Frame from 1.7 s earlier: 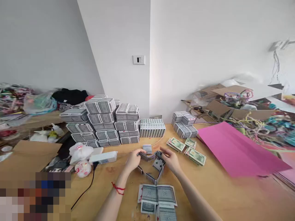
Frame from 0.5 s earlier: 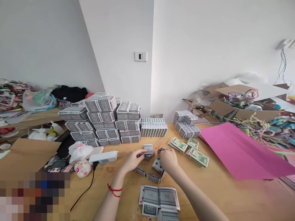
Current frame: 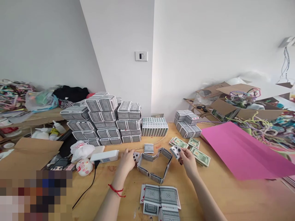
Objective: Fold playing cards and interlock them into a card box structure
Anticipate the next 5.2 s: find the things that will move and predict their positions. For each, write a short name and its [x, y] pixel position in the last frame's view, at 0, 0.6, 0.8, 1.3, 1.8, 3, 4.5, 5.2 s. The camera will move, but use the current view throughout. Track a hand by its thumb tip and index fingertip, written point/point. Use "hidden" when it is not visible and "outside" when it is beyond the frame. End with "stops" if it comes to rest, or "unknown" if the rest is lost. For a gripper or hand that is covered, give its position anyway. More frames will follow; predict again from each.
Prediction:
folded spade playing card: [136, 157] [132, 163] [131, 159] [151, 153] [151, 163] [155, 174] [158, 171] [158, 171]
folded spade playing card: [176, 152] [162, 180] [160, 173] [163, 159] [163, 168] [158, 174] [160, 170] [160, 171]
left hand: [130, 161]/[135, 152] [131, 155]/[131, 157] [127, 151]/[128, 152] [150, 160]/[147, 158] [150, 169]/[149, 167] [157, 180]/[158, 167] [158, 184]/[162, 164] [157, 184]/[161, 162]
right hand: [179, 150]/[179, 151] [165, 178]/[165, 178] [163, 169]/[164, 168] [164, 158]/[167, 157] [168, 164]/[161, 159] [160, 170]/[158, 165] [160, 173]/[159, 165] [158, 172]/[157, 163]

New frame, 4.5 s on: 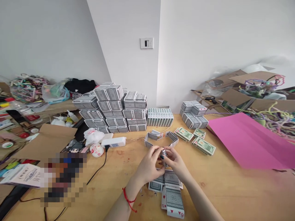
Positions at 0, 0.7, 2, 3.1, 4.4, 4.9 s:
folded spade playing card: [164, 154] [164, 155] [165, 157] [163, 161] [164, 157] [164, 157]
left hand: [162, 167]/[166, 150] [161, 167]/[165, 148] [163, 168]/[164, 153] [163, 170]/[168, 162] [164, 167]/[161, 151] [165, 167]/[163, 150]
right hand: [164, 157]/[163, 150] [162, 156]/[161, 149] [163, 165]/[159, 157] [162, 169]/[159, 150] [166, 165]/[163, 149] [166, 166]/[164, 149]

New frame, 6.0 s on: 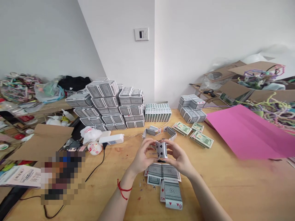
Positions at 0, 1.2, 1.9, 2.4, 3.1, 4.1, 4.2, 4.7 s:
folded spade playing card: [158, 150] [155, 148] [159, 149] [158, 149] [137, 129] hidden hidden [142, 123]
folded spade playing card: [163, 150] [164, 148] [162, 149] [159, 149] [138, 129] hidden hidden [142, 123]
folded card with patterned back: [153, 130] [153, 130] [153, 130] [153, 130] [153, 130] [154, 125] [155, 139] [142, 157]
left hand: [160, 160]/[157, 143] [158, 160]/[157, 142] [160, 161]/[160, 143] [156, 151]/[157, 142] [134, 129]/[135, 128] [150, 123]/[152, 122] [152, 135]/[154, 133] [142, 156]/[144, 154]
right hand: [164, 161]/[164, 142] [168, 159]/[167, 140] [165, 160]/[163, 140] [164, 151]/[162, 140] [173, 142]/[171, 142] [169, 145]/[167, 145] [168, 151]/[165, 150] [169, 183]/[163, 158]

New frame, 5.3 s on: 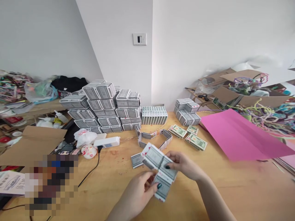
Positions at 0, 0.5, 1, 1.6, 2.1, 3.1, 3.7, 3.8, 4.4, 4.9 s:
wide panel of interlocked cards: [159, 161] [160, 135] [152, 147] [157, 150] [155, 141] [147, 159] [143, 152] [143, 151] [140, 151] [140, 148]
strip of interlocked red-suit cards: [162, 187] [148, 145] [149, 167] [158, 171] [149, 164] hidden [147, 174] [150, 173] [155, 173] [158, 156]
left hand: [156, 185]/[161, 176] [146, 142]/[147, 143] [143, 137]/[146, 134] [146, 142]/[148, 143] [144, 141]/[144, 137] [148, 156]/[150, 154] [143, 147]/[144, 144] [143, 147]/[144, 144] [140, 144]/[141, 140] [138, 142]/[139, 141]
right hand: [166, 167]/[166, 163] [167, 140]/[162, 136] [160, 150]/[155, 149] [164, 148]/[161, 147] [169, 144]/[166, 144] [160, 149]/[156, 152] [149, 165]/[145, 162] [152, 163]/[147, 165] [154, 166]/[154, 159] [161, 148]/[161, 150]

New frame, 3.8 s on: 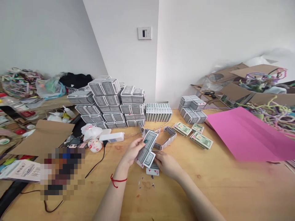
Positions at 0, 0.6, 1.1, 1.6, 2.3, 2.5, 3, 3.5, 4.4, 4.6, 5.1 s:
wide panel of interlocked cards: [147, 147] [144, 146] [144, 144] [146, 144] [148, 145] [149, 146] [151, 147] [149, 146] [152, 148] [153, 149] [154, 152]
strip of interlocked red-suit cards: [153, 168] [158, 169] [161, 153] [164, 151] [162, 151] [162, 154] [164, 155] [166, 155] [166, 158] [167, 159] [168, 161]
left hand: [146, 143]/[148, 140] [144, 140]/[145, 136] [142, 138]/[142, 137] [148, 142]/[147, 135] [146, 141]/[146, 137] [145, 142]/[147, 138] [146, 142]/[148, 138] [144, 141]/[145, 137] [148, 143]/[150, 138] [149, 144]/[152, 139] [155, 146]/[155, 142]
right hand: [155, 159]/[151, 160] [157, 162]/[157, 156] [165, 145]/[165, 146] [165, 146]/[165, 140] [164, 146]/[163, 142] [163, 148]/[163, 147] [164, 148]/[163, 141] [164, 148]/[162, 147] [163, 150]/[160, 144] [163, 151]/[161, 146] [164, 149]/[166, 138]

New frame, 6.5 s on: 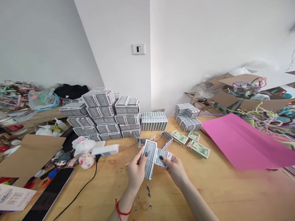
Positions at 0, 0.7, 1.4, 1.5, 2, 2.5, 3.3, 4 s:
wide panel of interlocked cards: [148, 159] [150, 160] [148, 156] [147, 156] [146, 155] [150, 158] [147, 158] [150, 165]
strip of interlocked red-suit cards: [163, 158] [166, 158] [164, 153] [163, 154] [160, 150] [162, 161] [160, 163] [161, 166]
left hand: [145, 156]/[144, 148] [147, 157]/[144, 148] [146, 156]/[145, 145] [146, 156]/[144, 145] [142, 158]/[141, 150] [141, 159]/[150, 159] [147, 156]/[149, 148] [151, 159]/[152, 153]
right hand: [162, 157]/[159, 155] [164, 157]/[165, 148] [169, 154]/[168, 142] [168, 154]/[168, 142] [174, 150]/[176, 140] [165, 158]/[162, 152] [164, 160]/[159, 157] [164, 164]/[160, 160]

